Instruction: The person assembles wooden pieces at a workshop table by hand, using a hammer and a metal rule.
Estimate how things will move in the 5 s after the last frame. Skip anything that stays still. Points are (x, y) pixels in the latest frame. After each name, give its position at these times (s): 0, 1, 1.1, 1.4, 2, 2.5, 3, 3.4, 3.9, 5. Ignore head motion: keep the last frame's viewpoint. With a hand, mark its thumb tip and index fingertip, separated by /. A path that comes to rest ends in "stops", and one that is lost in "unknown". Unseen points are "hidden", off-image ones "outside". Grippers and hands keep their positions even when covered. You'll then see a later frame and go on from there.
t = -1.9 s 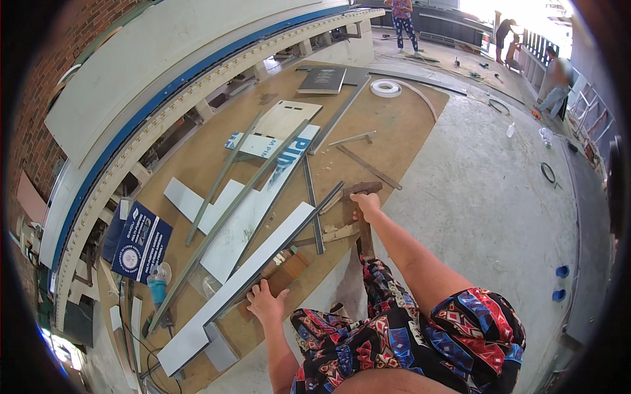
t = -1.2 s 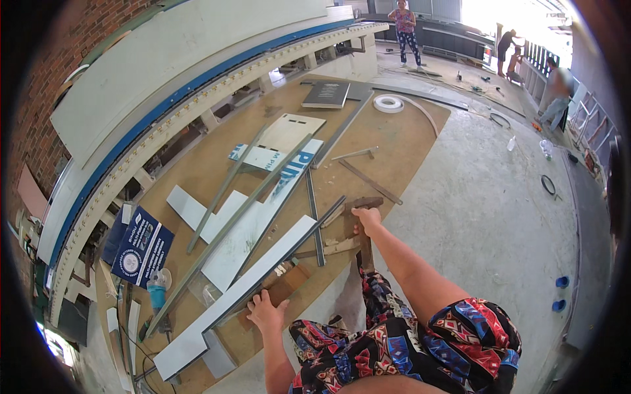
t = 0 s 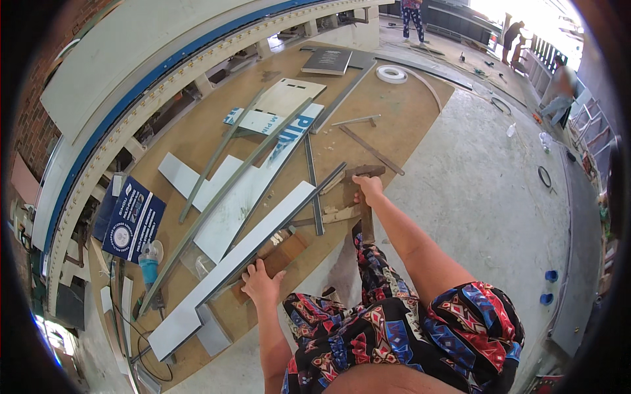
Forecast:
left hand: (283, 275)/(259, 262) (240, 288)/(222, 283) (235, 293)/(217, 288) (231, 313)/(212, 307) (246, 314)/(227, 308) stops

